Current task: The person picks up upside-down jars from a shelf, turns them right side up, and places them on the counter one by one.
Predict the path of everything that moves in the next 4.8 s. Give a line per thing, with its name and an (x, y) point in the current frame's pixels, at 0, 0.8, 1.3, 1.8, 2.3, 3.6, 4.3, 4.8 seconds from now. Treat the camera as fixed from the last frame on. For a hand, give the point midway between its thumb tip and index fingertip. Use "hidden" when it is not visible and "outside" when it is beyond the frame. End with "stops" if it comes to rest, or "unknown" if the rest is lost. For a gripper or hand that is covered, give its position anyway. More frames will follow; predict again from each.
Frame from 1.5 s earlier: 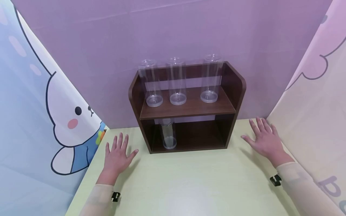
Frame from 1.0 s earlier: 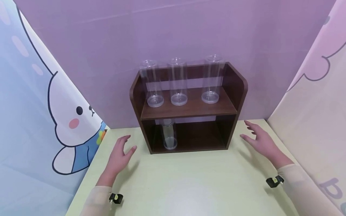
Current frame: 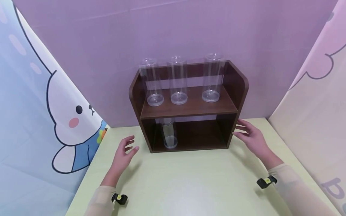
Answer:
small clear plastic jar: (169, 133) (169, 133) (169, 133) (169, 133) (169, 133) (170, 134) (176, 142) (178, 148)
left hand: (135, 141) (133, 144) (148, 151) (162, 147) (165, 140) (168, 137) (174, 147) (175, 154)

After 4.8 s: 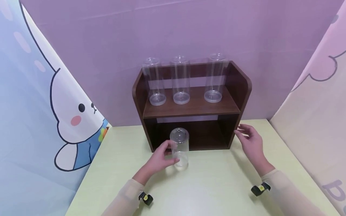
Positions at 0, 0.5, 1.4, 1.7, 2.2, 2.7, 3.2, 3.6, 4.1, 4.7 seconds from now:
small clear plastic jar: (180, 148) (186, 151) (192, 155) (193, 148) (194, 143) (192, 142) (188, 142) (185, 143) (185, 145) (184, 149)
left hand: (177, 154) (182, 156) (186, 157) (183, 156) (180, 153) (177, 149) (168, 140) (167, 136) (171, 134) (178, 134)
right hand: (236, 129) (208, 139) (193, 144) (198, 138) (206, 133) (208, 134) (205, 144) (201, 151) (197, 157) (193, 162)

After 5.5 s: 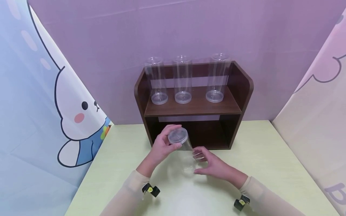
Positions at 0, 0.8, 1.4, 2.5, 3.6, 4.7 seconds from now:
small clear plastic jar: (183, 150) (161, 147) stops
left hand: (181, 136) (160, 135) (159, 136) (158, 138) (144, 137) (141, 137)
right hand: (193, 161) (196, 162) (196, 162) (196, 162) (207, 151) (238, 128)

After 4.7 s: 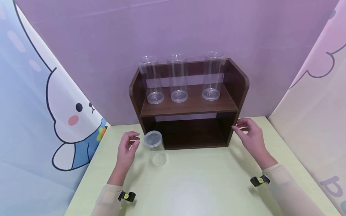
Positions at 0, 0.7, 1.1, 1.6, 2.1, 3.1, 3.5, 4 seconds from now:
left hand: (137, 137) (136, 137) (135, 136) (142, 127) (140, 91) (150, 62) (152, 63) (152, 65)

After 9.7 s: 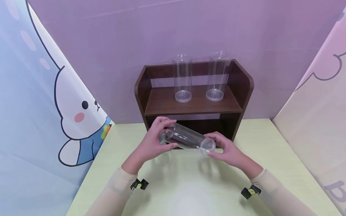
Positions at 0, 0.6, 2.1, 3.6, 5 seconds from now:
tall clear plastic jar: (189, 139) (197, 139) (203, 143) (199, 149) (201, 153)
left hand: (175, 133) (176, 141) (187, 156) (191, 160) (153, 135)
right hand: (205, 145) (215, 137) (213, 129) (198, 134) (196, 139)

